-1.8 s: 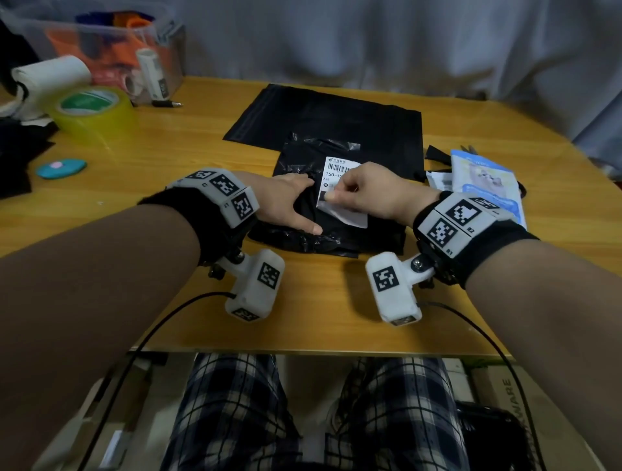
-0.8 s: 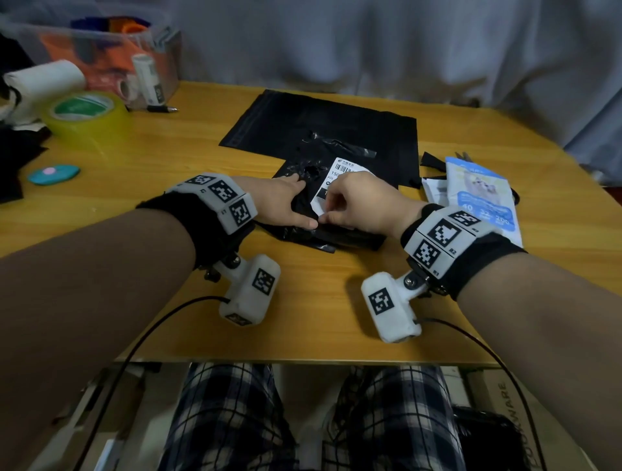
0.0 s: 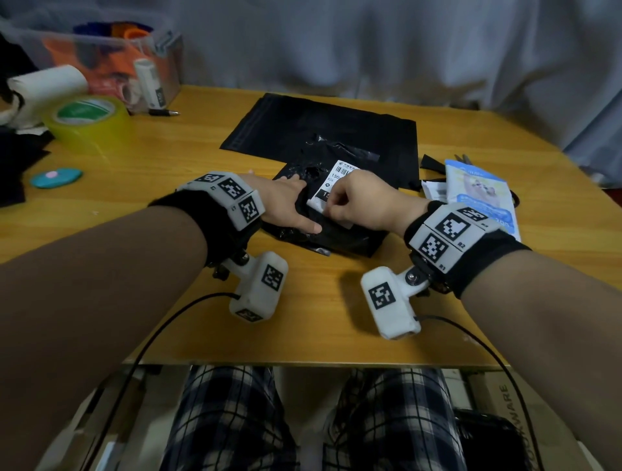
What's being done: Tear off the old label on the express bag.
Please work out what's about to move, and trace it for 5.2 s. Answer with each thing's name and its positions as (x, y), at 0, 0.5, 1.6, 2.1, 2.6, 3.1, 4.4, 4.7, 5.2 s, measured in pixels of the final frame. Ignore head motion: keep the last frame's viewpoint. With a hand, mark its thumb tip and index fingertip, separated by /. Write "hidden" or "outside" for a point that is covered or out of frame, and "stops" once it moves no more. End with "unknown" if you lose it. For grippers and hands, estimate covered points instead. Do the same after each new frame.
white shipping label: (335, 186) (341, 191) (333, 194) (337, 198) (343, 196) (353, 191) (350, 184) (359, 177) (355, 184)
torn crumpled black express bag: (323, 202) (328, 201) (324, 209) (327, 209) (328, 211) (325, 210) (323, 202) (328, 200) (332, 223)
left hand: (321, 227)/(302, 178) (320, 227)/(303, 177) (313, 246)/(299, 185) (302, 246)/(300, 183) (300, 245)/(299, 181) (309, 236)/(300, 182) (332, 217)/(309, 178) (335, 216)/(310, 178) (317, 204)/(304, 200)
right hand: (325, 206)/(328, 213) (343, 195)/(349, 202) (327, 211)/(331, 218) (347, 196)/(347, 201) (360, 188)/(357, 195) (379, 179)/(370, 171) (368, 163)/(363, 162) (380, 162)/(375, 154) (370, 164)/(358, 165)

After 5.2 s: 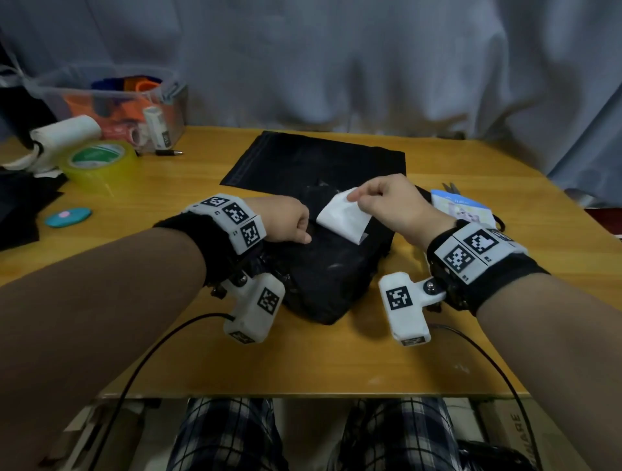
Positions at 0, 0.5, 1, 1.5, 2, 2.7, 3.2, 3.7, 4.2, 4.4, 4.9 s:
white shipping label: (345, 217) (348, 213) (345, 205) (353, 188) (360, 184) (367, 176) (375, 168) (377, 151) (337, 166) (338, 186) (471, 297)
torn crumpled black express bag: (323, 254) (332, 254) (331, 252) (333, 251) (334, 250) (338, 248) (337, 247) (334, 258) stops
left hand: (310, 236)/(298, 231) (322, 243)/(308, 204) (321, 240)/(301, 203) (322, 241)/(300, 202) (322, 239)/(294, 202) (323, 238)/(289, 202) (323, 238)/(288, 203) (319, 134)/(322, 177) (313, 157)/(314, 156) (311, 157)/(312, 160) (431, 251)/(435, 254)
right hand: (358, 198)/(347, 198) (358, 202)/(348, 179) (348, 179)/(350, 188) (377, 161)/(377, 168) (393, 161)/(389, 168) (405, 161)/(402, 166) (417, 150)/(415, 154) (400, 132)/(400, 136) (370, 184)/(372, 183) (386, 228)/(377, 226) (462, 230)/(461, 237)

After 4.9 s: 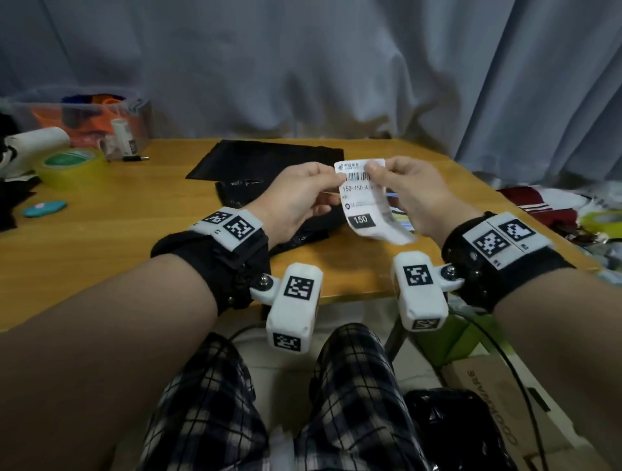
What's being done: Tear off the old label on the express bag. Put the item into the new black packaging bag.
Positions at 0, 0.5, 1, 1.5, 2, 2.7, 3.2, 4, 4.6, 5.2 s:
white shipping label: (369, 201) (420, 287) (431, 300) (421, 296) stops
torn crumpled black express bag: (272, 206) (272, 206) (272, 206) (272, 206) (272, 206) (291, 237) (271, 174) (354, 145) (361, 153) (361, 153)
smooth black packaging bag: (269, 162) (269, 162) (269, 162) (269, 162) (269, 162) (269, 162) (269, 162) (259, 173) (250, 189) (249, 175)
left hand: (342, 177)/(345, 179) (391, 256)/(380, 263) (387, 245)/(378, 252) (347, 196)/(338, 206) (260, 170)/(250, 168) (276, 210)/(280, 184) (265, 135)/(261, 151) (296, 191)/(289, 169) (265, 175)/(258, 170) (279, 214)/(267, 184)
right hand: (363, 164)/(366, 173) (409, 251)/(428, 258) (412, 270)/(445, 251) (375, 213)/(387, 205) (312, 174)/(317, 174) (313, 184)/(331, 180) (272, 184)/(273, 142) (357, 140)/(361, 129) (261, 177)/(269, 173) (285, 208)/(282, 191)

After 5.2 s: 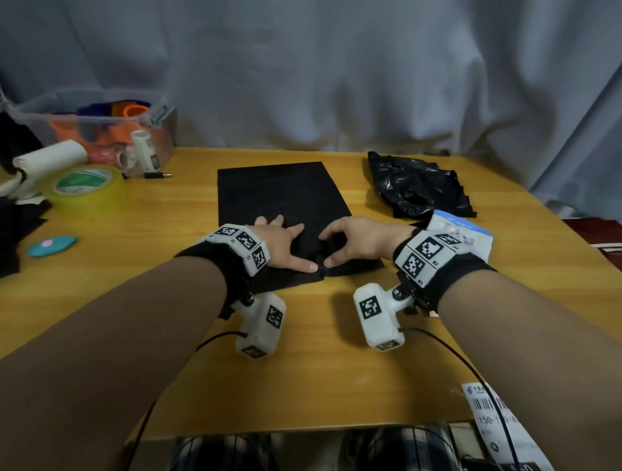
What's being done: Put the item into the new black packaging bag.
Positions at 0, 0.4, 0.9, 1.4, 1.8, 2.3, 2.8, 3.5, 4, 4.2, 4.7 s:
smooth black packaging bag: (284, 216) (289, 217) (293, 219) (302, 218) (301, 216) (295, 214) (295, 214) (295, 214) (288, 223) stops
stack of blue and white pouches: (460, 238) (460, 238) (460, 238) (460, 238) (460, 238) (449, 260) (457, 266) (430, 218) (393, 237) (383, 218) (383, 196)
left hand: (317, 269)/(304, 223) (311, 263)/(309, 245) (274, 227)/(273, 226) (282, 180)/(302, 177) (269, 204)/(290, 176) (414, 226)/(391, 243) (440, 249)/(423, 260) (398, 243)/(386, 177) (318, 237)/(316, 215) (301, 262)/(288, 226) (283, 250)/(278, 239)
right hand: (325, 263)/(321, 234) (334, 266)/(325, 241) (329, 254)/(335, 241) (354, 194)/(339, 187) (346, 203)/(355, 182) (451, 235)/(478, 260) (458, 242)/(463, 255) (404, 244)/(408, 213) (377, 253)/(389, 221) (364, 235)/(377, 206) (362, 211)/(381, 187)

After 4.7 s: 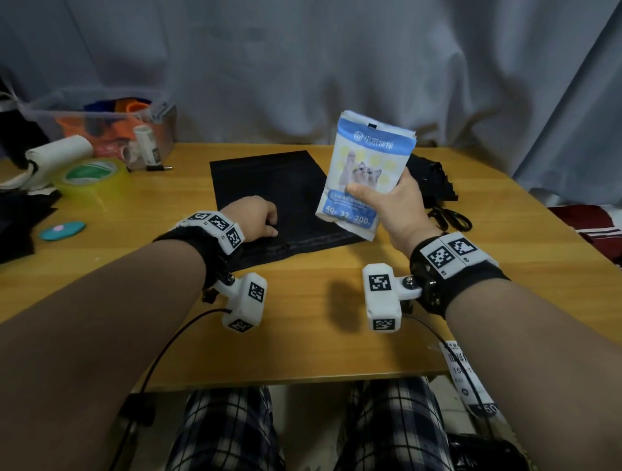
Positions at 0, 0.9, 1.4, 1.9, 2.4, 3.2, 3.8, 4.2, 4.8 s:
smooth black packaging bag: (279, 202) (273, 201) (277, 194) (294, 209) (291, 215) (297, 199) (276, 199) (272, 176) (286, 188)
stack of blue and white pouches: (365, 175) (346, 190) (336, 184) (284, 181) (311, 138) (332, 161) (312, 185) (312, 192) (307, 195)
left hand: (278, 232)/(273, 223) (289, 224)/(280, 227) (277, 195)/(278, 159) (287, 147)/(294, 132) (271, 177)/(281, 148) (271, 184)/(285, 154) (254, 214)/(279, 157) (250, 183)/(268, 182) (269, 201)/(289, 162)
right hand: (348, 190)/(366, 169) (360, 176)/(340, 184) (339, 172)/(332, 173) (304, 191)/(297, 160) (301, 165)/(323, 134) (332, 181)/(353, 166) (322, 204)/(334, 190) (334, 204)/(337, 192) (335, 210)/(333, 194)

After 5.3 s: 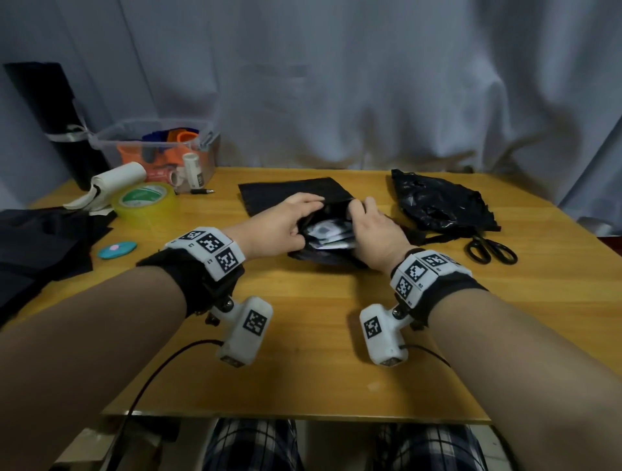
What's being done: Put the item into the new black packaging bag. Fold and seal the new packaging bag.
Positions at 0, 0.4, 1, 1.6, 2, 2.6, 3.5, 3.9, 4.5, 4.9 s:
smooth black packaging bag: (306, 212) (315, 214) (331, 160) (346, 137) (351, 68) (342, 238) (336, 263) (335, 244) (331, 195) (331, 174)
left hand: (302, 238)/(323, 204) (280, 230)/(299, 214) (263, 101)/(271, 108) (274, 40)/(284, 47) outside (271, 253)/(278, 264) (255, 284)/(277, 273) (270, 262)/(283, 261) (276, 156)/(273, 184) (281, 161)/(288, 165)
right hand: (354, 240)/(351, 215) (359, 257)/(373, 197) (412, 111)/(418, 110) (444, 38)/(454, 37) (455, 20)/(466, 16) (420, 265)/(407, 268) (433, 294)/(405, 283) (413, 269)/(410, 268) (393, 179)/(396, 187) (395, 179)/(396, 199)

